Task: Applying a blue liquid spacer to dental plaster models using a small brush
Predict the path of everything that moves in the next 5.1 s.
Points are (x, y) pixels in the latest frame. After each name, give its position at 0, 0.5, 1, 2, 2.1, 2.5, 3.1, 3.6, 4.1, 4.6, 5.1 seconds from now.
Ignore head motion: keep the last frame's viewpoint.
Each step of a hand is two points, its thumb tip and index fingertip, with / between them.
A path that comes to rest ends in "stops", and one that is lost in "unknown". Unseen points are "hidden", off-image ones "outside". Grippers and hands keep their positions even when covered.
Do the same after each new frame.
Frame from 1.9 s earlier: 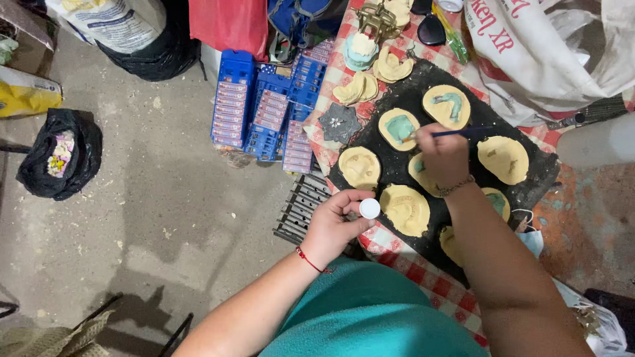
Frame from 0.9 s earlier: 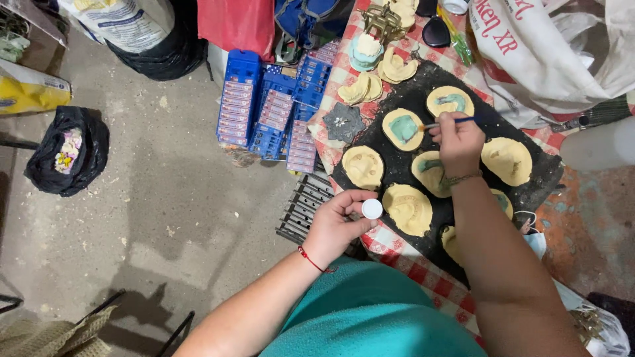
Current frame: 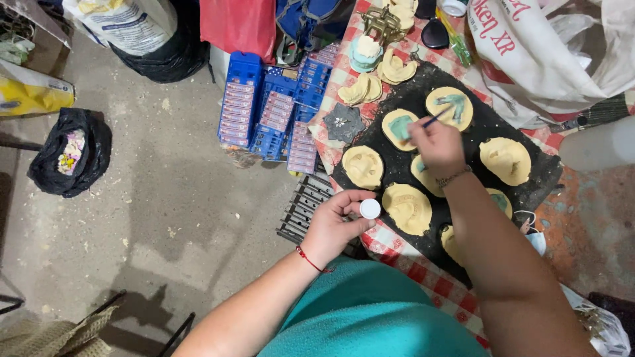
small blue-handled paintbrush: (429, 123) (416, 110) (411, 88) (419, 90) (422, 91) (444, 122) (424, 207) (416, 104) (432, 120) (436, 120) (440, 118)
small white bottle cap: (369, 208) (365, 209) (363, 209) (362, 210) (363, 209) (360, 203) (361, 200) (355, 203) (361, 205) stops
left hand: (376, 225)/(372, 196) (372, 225)/(368, 196) (370, 226)/(366, 197) (369, 226)/(364, 197) (369, 226)/(364, 197) (368, 218)/(361, 189) (370, 214)/(362, 185) (363, 219)/(356, 190) (368, 222)/(362, 193) stops
right hand: (408, 126)/(408, 134) (400, 112)/(402, 121) (390, 95)/(396, 100) (403, 102)/(407, 104) (406, 98)/(412, 100) (414, 116)/(410, 125) (393, 205)/(384, 201) (406, 108)/(406, 112) (408, 126)/(403, 123) (417, 127)/(413, 128) (418, 117)/(415, 116)

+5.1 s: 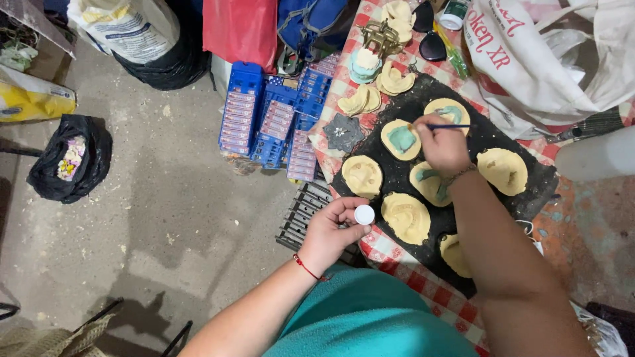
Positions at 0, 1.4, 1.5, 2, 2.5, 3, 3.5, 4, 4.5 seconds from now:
small blue-handled paintbrush: (439, 126) (437, 134) (437, 130) (425, 116) (405, 106) (442, 163) (436, 141) (445, 139) (478, 194)
small white bottle cap: (364, 214) (365, 216) (365, 217) (363, 216) (359, 218) (364, 216) (363, 218) (360, 220) (388, 206)
left hand: (372, 230)/(365, 202) (373, 233)/(368, 203) (373, 233)/(368, 204) (369, 233)/(364, 204) (366, 233)/(361, 204) (370, 233)/(366, 204) (370, 234)/(365, 205) (369, 236)/(363, 206) (394, 224)/(390, 194)
right hand: (417, 125)/(414, 124) (418, 137)/(416, 138) (423, 129)/(418, 130) (410, 123)/(405, 124) (387, 121)/(385, 122) (423, 151)/(423, 154) (416, 143)/(414, 152) (428, 134)/(426, 141) (458, 182)/(448, 177)

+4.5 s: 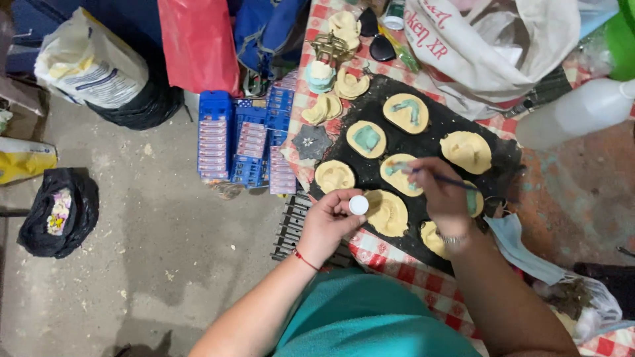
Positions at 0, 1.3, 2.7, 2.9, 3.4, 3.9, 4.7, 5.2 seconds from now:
small blue-handled paintbrush: (439, 178) (409, 114) (399, 110) (402, 109) (368, 103) (424, 109) (427, 195) (454, 108)
small white bottle cap: (358, 204) (367, 203) (364, 208) (365, 209) (356, 211) (349, 191) (368, 182) (365, 184)
left hand: (366, 220)/(359, 192) (372, 218)/(369, 194) (368, 223)/(366, 200) (369, 223)/(367, 201) (362, 226)/(360, 202) (356, 204)/(351, 179) (376, 194)/(371, 169) (370, 193)/(365, 170)
right hand: (419, 170)/(408, 167) (404, 117)/(408, 104) (405, 103)/(410, 97) (405, 108)/(410, 102) (367, 105)/(365, 96) (407, 99)/(399, 79) (396, 188)/(390, 185) (429, 108)/(425, 118)

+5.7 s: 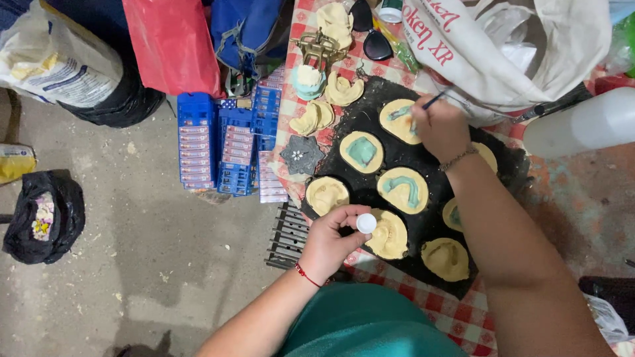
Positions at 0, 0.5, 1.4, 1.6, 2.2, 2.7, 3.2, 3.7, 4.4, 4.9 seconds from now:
small blue-handled paintbrush: (429, 103) (420, 101) (421, 104) (424, 108) (430, 102) (429, 102) (427, 96) (420, 91) (439, 128) (426, 248)
left hand: (371, 237)/(367, 211) (372, 242)/(368, 216) (371, 244)/(366, 216) (371, 246)/(367, 219) (372, 246)/(367, 219) (373, 248)/(368, 221) (371, 247)/(366, 220) (372, 249)/(369, 222) (363, 232)/(355, 205) (367, 232)/(359, 203)
right hand: (413, 104)/(415, 109) (405, 112)/(414, 116) (407, 109)/(406, 108) (407, 109)/(407, 110) (416, 103)/(420, 106) (413, 112)/(414, 115) (405, 104)/(404, 110) (400, 94)/(398, 97) (417, 123)/(410, 130) (392, 237)/(376, 234)

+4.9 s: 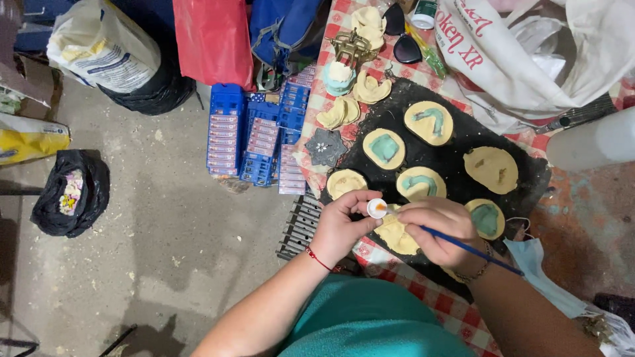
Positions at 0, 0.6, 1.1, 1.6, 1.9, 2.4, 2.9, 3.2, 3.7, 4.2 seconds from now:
small blue-handled paintbrush: (444, 236) (478, 126) (443, 114) (450, 111) (450, 113) (486, 102) (484, 136) (476, 129) (474, 181) (445, 253)
small white bottle cap: (377, 208) (362, 200) (372, 212) (374, 215) (376, 216) stops
left hand: (385, 223)/(379, 195) (374, 215)/(365, 185) (379, 228)/(372, 199) (382, 230)/(376, 201) (383, 232)/(378, 203) (383, 232)/(378, 204) (385, 234)/(380, 206) (387, 236)/(383, 207) (386, 226)/(380, 198) (387, 230)/(382, 203)
right hand: (412, 223)/(397, 220) (457, 119)/(452, 121) (424, 109)/(423, 111) (432, 107)/(430, 106) (435, 112)/(430, 110) (470, 106)/(468, 108) (464, 125)/(460, 141) (460, 125)/(461, 139) (443, 174)/(435, 170) (408, 238)/(401, 233)

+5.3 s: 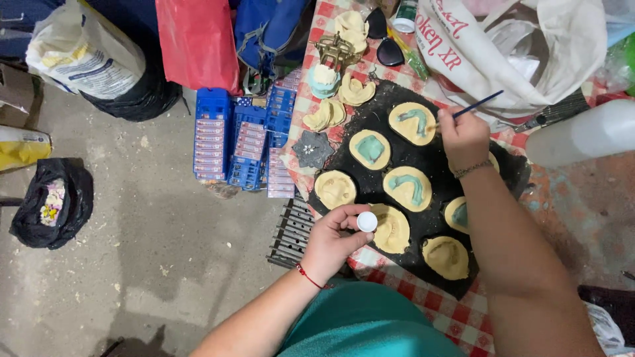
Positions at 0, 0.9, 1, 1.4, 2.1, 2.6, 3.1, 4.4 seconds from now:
small blue-handled paintbrush: (462, 112) (441, 109) (439, 105) (438, 110) (465, 109) (460, 105) (463, 98) (423, 83)
right hand: (444, 111)/(443, 119) (426, 111)/(433, 116) (428, 109)/(435, 112) (423, 114)/(430, 116) (440, 107)/(440, 114) (437, 105)/(435, 114) (445, 103)/(444, 116) (405, 90)/(406, 96)

